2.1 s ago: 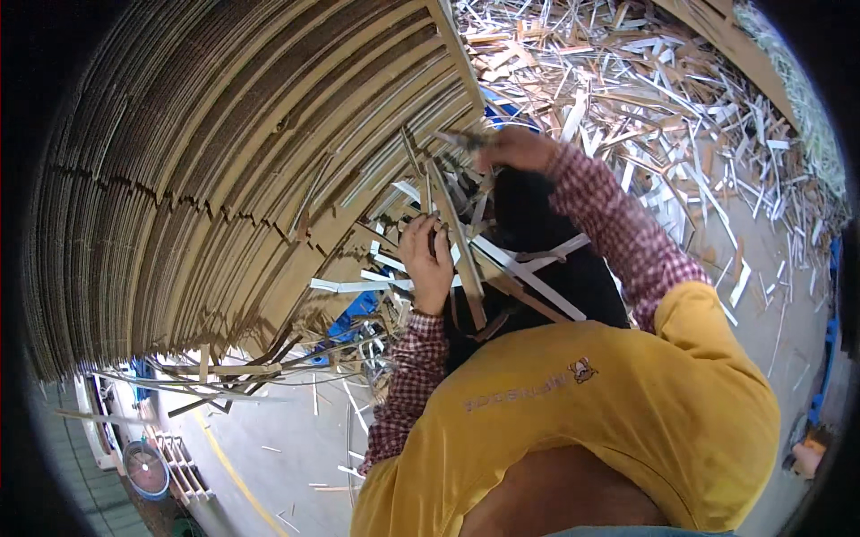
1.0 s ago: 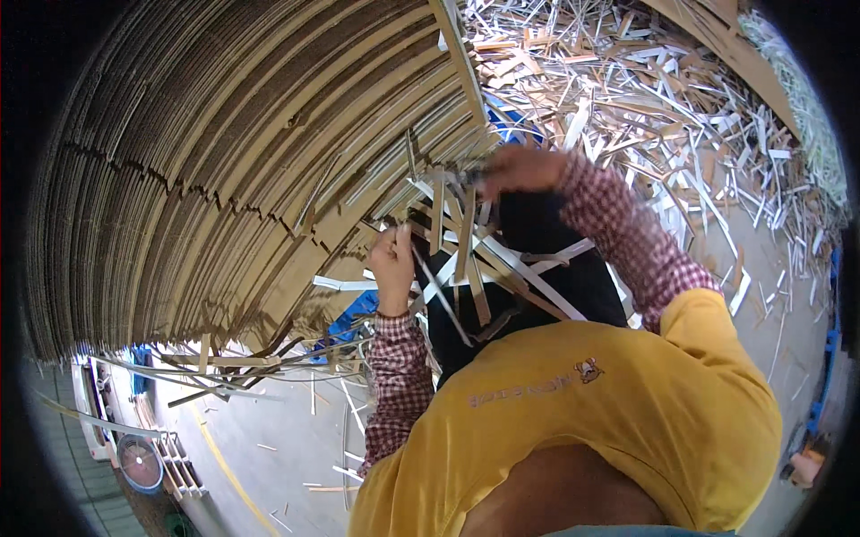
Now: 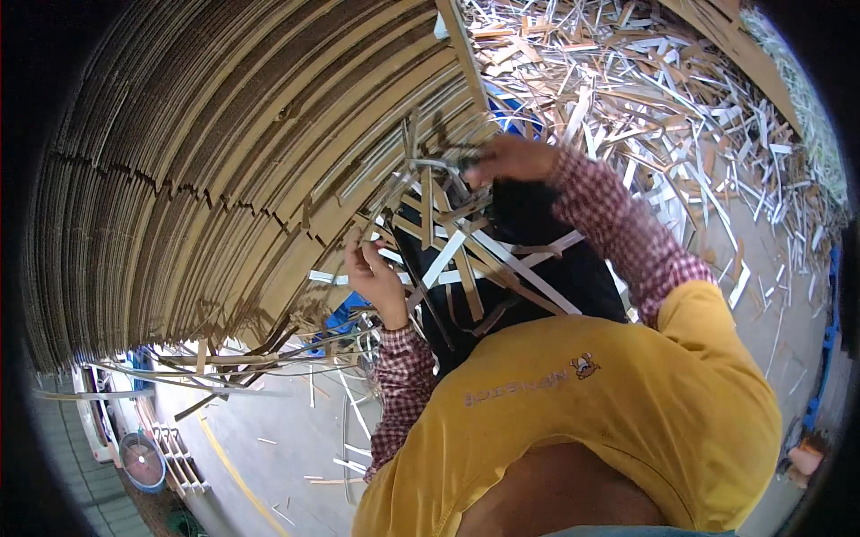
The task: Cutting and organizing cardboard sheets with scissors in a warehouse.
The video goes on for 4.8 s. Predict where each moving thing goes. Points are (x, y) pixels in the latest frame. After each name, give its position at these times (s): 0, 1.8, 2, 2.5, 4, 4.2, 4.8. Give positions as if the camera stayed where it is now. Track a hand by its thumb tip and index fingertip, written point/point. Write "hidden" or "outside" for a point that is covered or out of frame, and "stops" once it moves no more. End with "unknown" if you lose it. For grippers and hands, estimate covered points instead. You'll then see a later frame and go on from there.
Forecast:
green-handled cutting pliers: (464, 161) (383, 160) (384, 172) (402, 238) (462, 124) (484, 166) (467, 134)
left hand: (368, 241)/(360, 229) (367, 275)/(344, 259) (367, 248)/(351, 231) (374, 238)/(359, 221) (436, 188)/(431, 185) (434, 183)/(424, 169) (423, 199)/(417, 196)
right hand: (472, 183)/(480, 188) (389, 173)/(408, 181) (387, 184)/(408, 195) (405, 239)/(417, 236) (446, 129)/(455, 149) (472, 177)/(479, 167) (453, 135)/(464, 149)

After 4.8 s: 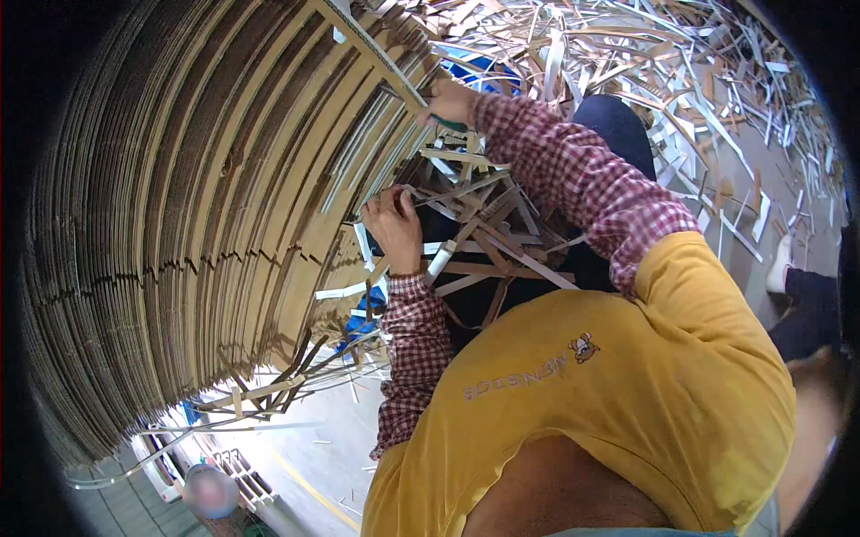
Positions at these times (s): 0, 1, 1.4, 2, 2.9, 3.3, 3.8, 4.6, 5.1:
green-handled cutting pliers: (433, 113) (421, 109) (510, 195) (456, 126) (414, 102) (483, 137) (422, 106) (484, 212) (487, 146)
left hand: (404, 194)/(397, 191) (431, 192)/(428, 188) (454, 192)/(445, 179) (422, 192)/(410, 179) (425, 207)/(409, 192) (450, 214)/(444, 195) (440, 203)/(426, 186) (433, 229)/(432, 228) (458, 232)/(452, 231)
right hand: (418, 119)/(435, 129) (419, 122)/(436, 130) (500, 212)/(512, 210) (449, 150)/(457, 146) (429, 133)/(435, 128) (485, 154)/(493, 151) (418, 123)/(432, 128) (491, 224)/(504, 232) (497, 163)/(504, 165)

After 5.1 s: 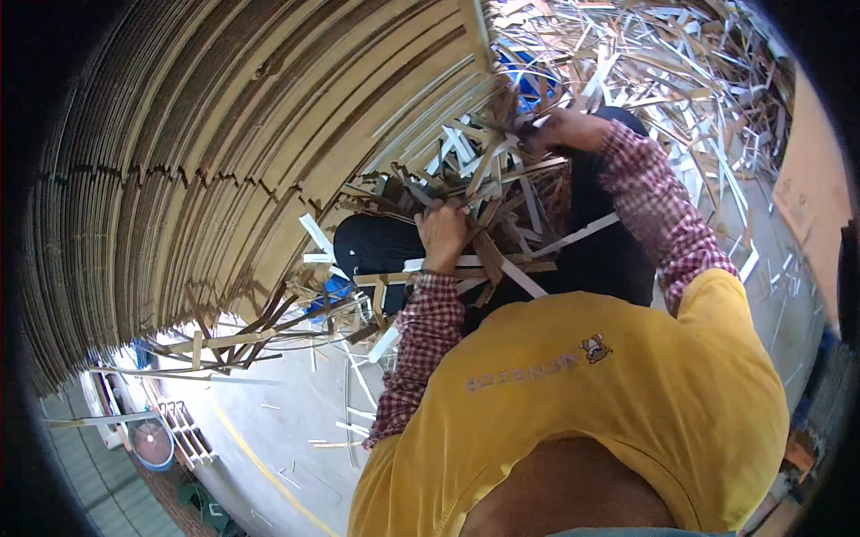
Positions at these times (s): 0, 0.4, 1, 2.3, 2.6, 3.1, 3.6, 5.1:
green-handled cutting pliers: (521, 132) (479, 89) (520, 176) (483, 160) (506, 187) (473, 133) (464, 117) (533, 207)
left hand: (468, 210)/(460, 208) (478, 210)/(469, 199) (481, 194)/(473, 185) (450, 169)/(439, 156) (469, 193)/(461, 198) (459, 174)/(452, 172) (454, 160)/(444, 153) (497, 178)/(491, 169)
right hand: (528, 150)/(533, 155) (475, 97)/(482, 114) (522, 186)/(528, 184) (475, 170)/(479, 156) (509, 200)/(502, 184) (468, 147)/(486, 160) (457, 133)/(473, 142) (532, 208)/(539, 209)

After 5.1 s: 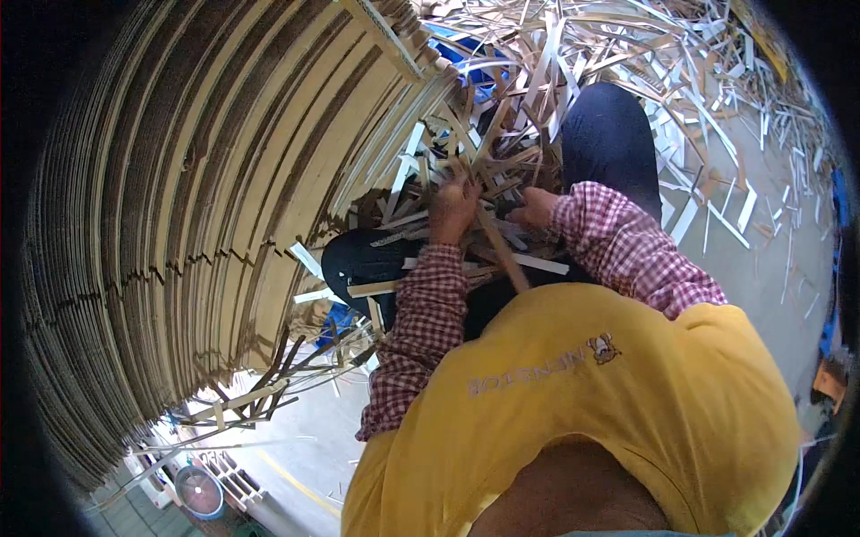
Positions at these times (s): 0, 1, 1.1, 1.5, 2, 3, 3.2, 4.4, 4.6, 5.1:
green-handled cutting pliers: (511, 201) (441, 126) (432, 108) (419, 110) (416, 105) (465, 133) (441, 89) (453, 138) (423, 110) (434, 173)
left hand: (466, 181)/(459, 172) (415, 157)/(412, 150) (416, 146)/(406, 132) (426, 107)/(424, 96) (416, 117)/(399, 104) (402, 152)/(399, 144) (420, 128)/(414, 120) (420, 149)/(402, 132) (414, 141)/(399, 127) (404, 155)/(388, 141)
right hand: (509, 203)/(518, 201) (445, 145)/(456, 143) (432, 127)/(446, 133) (416, 118)/(435, 127) (422, 133)/(438, 142) (466, 146)/(477, 150) (439, 102)/(450, 115) (457, 155)/(472, 155) (418, 124)/(442, 132) (435, 183)/(454, 176)

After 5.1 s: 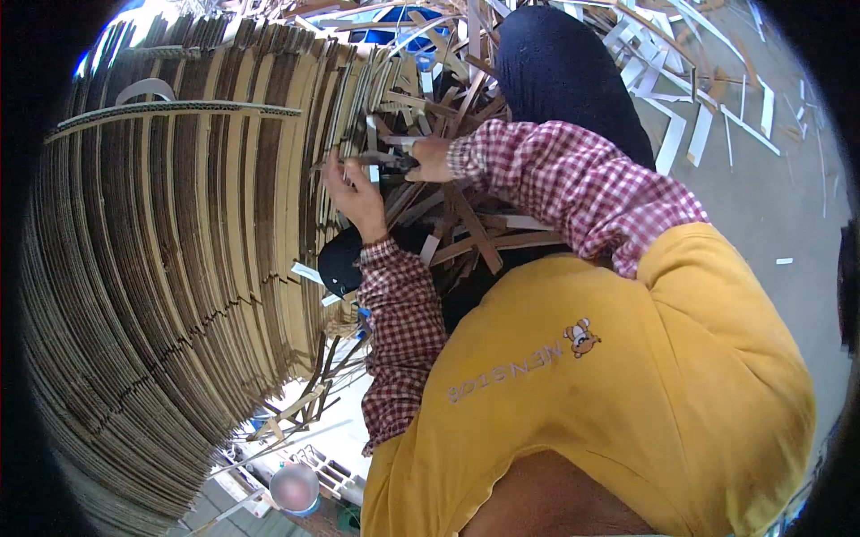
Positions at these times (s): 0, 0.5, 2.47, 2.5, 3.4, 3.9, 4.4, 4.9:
green-handled cutting pliers: (395, 162) (408, 161) (371, 111) (369, 110) (425, 144) (348, 170) (442, 202) (358, 116)
left hand: (353, 161)/(336, 152) (334, 175)/(350, 171) (389, 177)/(387, 179) (389, 177)/(386, 180) (383, 174)/(376, 178) (347, 188)/(340, 175) (396, 168)/(387, 165) (360, 179)/(358, 170)
right hand: (397, 173)/(419, 156) (418, 171)/(440, 163) (370, 126)/(392, 131) (371, 127)/(393, 131) (417, 164)/(434, 167) (354, 181)/(380, 174) (456, 182)/(464, 169) (357, 132)/(389, 132)

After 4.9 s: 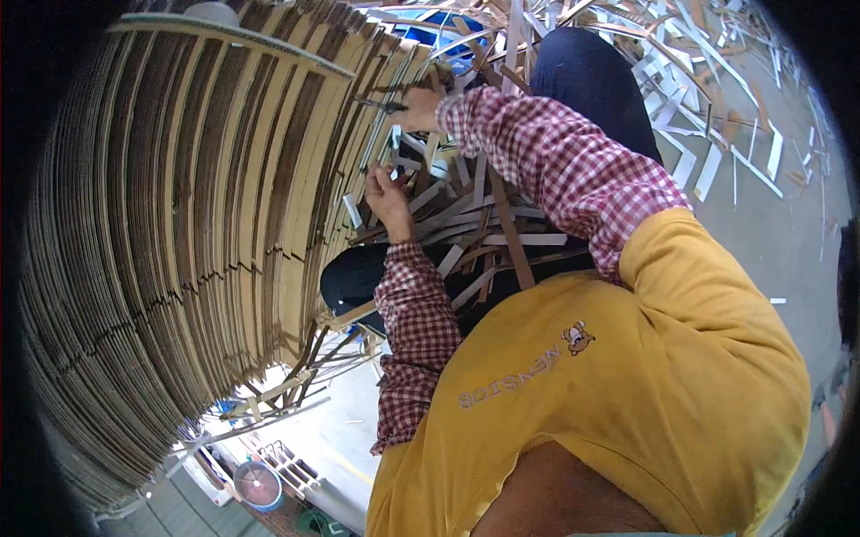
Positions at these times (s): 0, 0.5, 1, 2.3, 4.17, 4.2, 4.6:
green-handled cutting pliers: (390, 106) (415, 114) (411, 114) (425, 95) (460, 117) (477, 127) (462, 142)
left hand: (382, 168)/(380, 160) (387, 165)/(391, 161) (390, 161)/(390, 155) (415, 146)/(419, 150) (416, 147)/(406, 144) (417, 145)/(406, 140) (425, 147)/(435, 164)
right hand: (386, 122)/(417, 127) (412, 127)/(436, 129) (409, 128)/(434, 129) (424, 110)/(440, 111) (442, 136)/(445, 134) (450, 141)/(449, 136) (472, 152)/(480, 151)

